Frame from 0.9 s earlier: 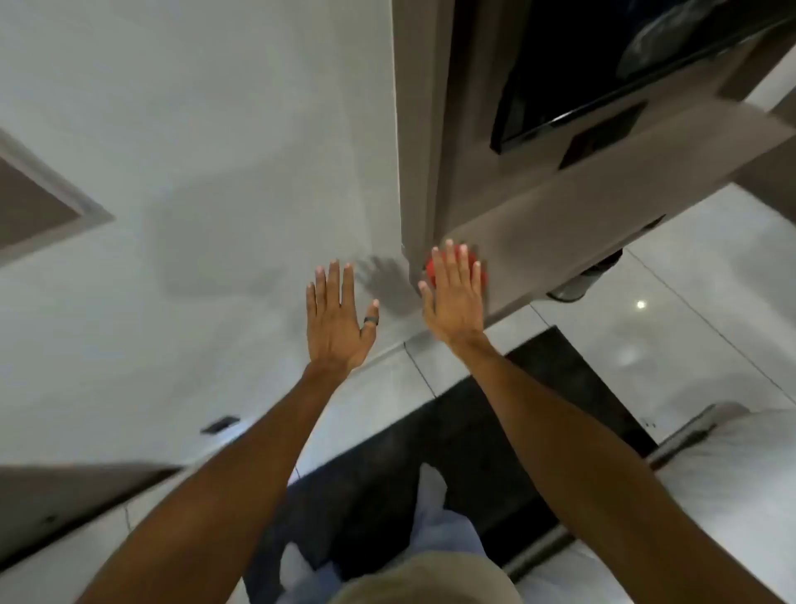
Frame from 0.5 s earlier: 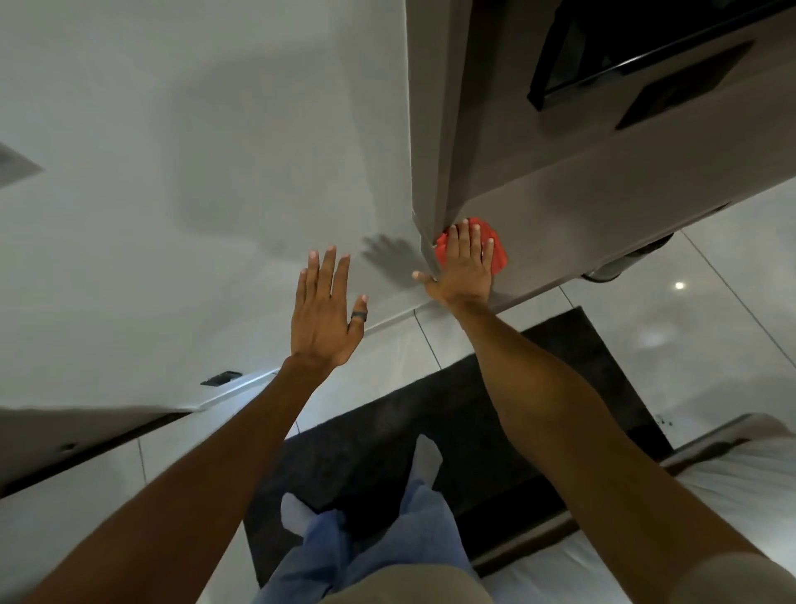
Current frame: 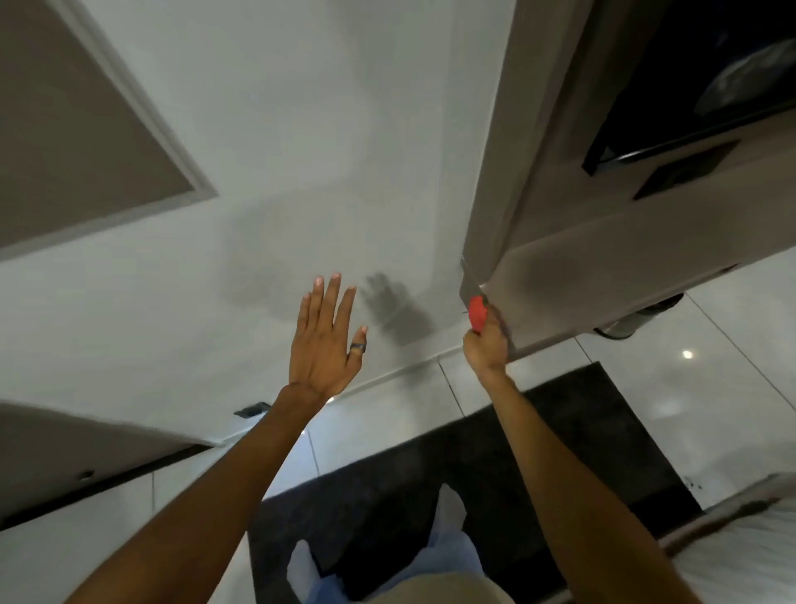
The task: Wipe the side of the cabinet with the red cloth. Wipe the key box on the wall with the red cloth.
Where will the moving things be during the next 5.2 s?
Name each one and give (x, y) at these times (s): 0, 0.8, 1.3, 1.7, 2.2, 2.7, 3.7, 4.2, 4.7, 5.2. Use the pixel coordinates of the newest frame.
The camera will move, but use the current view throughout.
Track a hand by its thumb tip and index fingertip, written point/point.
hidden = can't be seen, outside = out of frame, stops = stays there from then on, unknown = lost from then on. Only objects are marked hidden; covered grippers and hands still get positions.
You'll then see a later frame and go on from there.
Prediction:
red cloth: (479, 314) outside outside outside outside outside outside outside outside outside
left hand: (357, 323)/(342, 280) outside outside outside outside outside outside outside outside outside
right hand: (463, 337)/(468, 312) outside outside outside outside outside outside outside outside outside

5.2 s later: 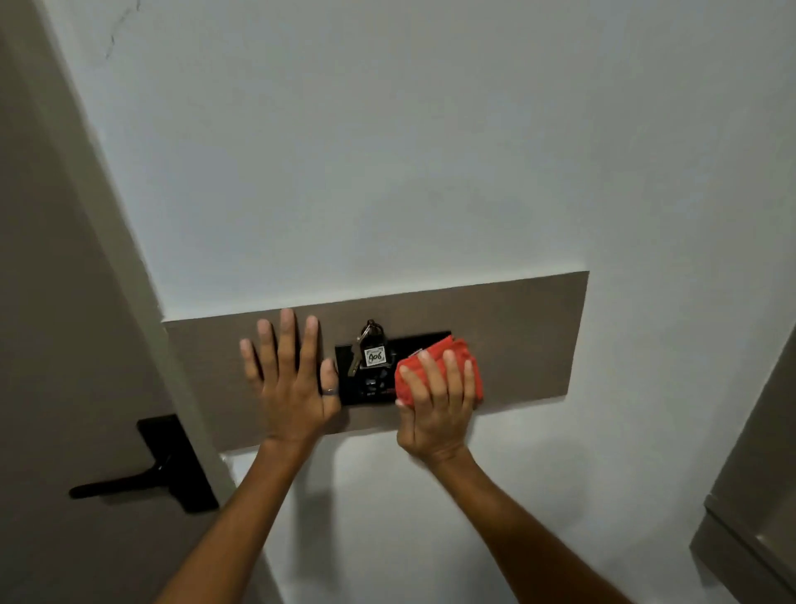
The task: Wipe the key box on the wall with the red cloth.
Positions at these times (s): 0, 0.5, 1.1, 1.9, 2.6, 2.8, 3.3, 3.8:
red cloth: (439, 371) (433, 327) (436, 351) (378, 374) (407, 383) (445, 381) (446, 367) (532, 330)
left hand: (319, 354)/(300, 314) (322, 356)/(302, 316) (321, 355)/(302, 314) (306, 362)/(297, 321) (307, 359)/(297, 319) (310, 360)/(301, 321) (311, 360)/(301, 320) (373, 396)/(363, 358)
right hand: (406, 378)/(409, 346) (402, 340)/(405, 305) (402, 374)/(408, 345) (338, 392)/(342, 360) (386, 410)/(378, 381) (420, 400)/(416, 371) (412, 390)/(409, 359) (522, 336)/(528, 310)

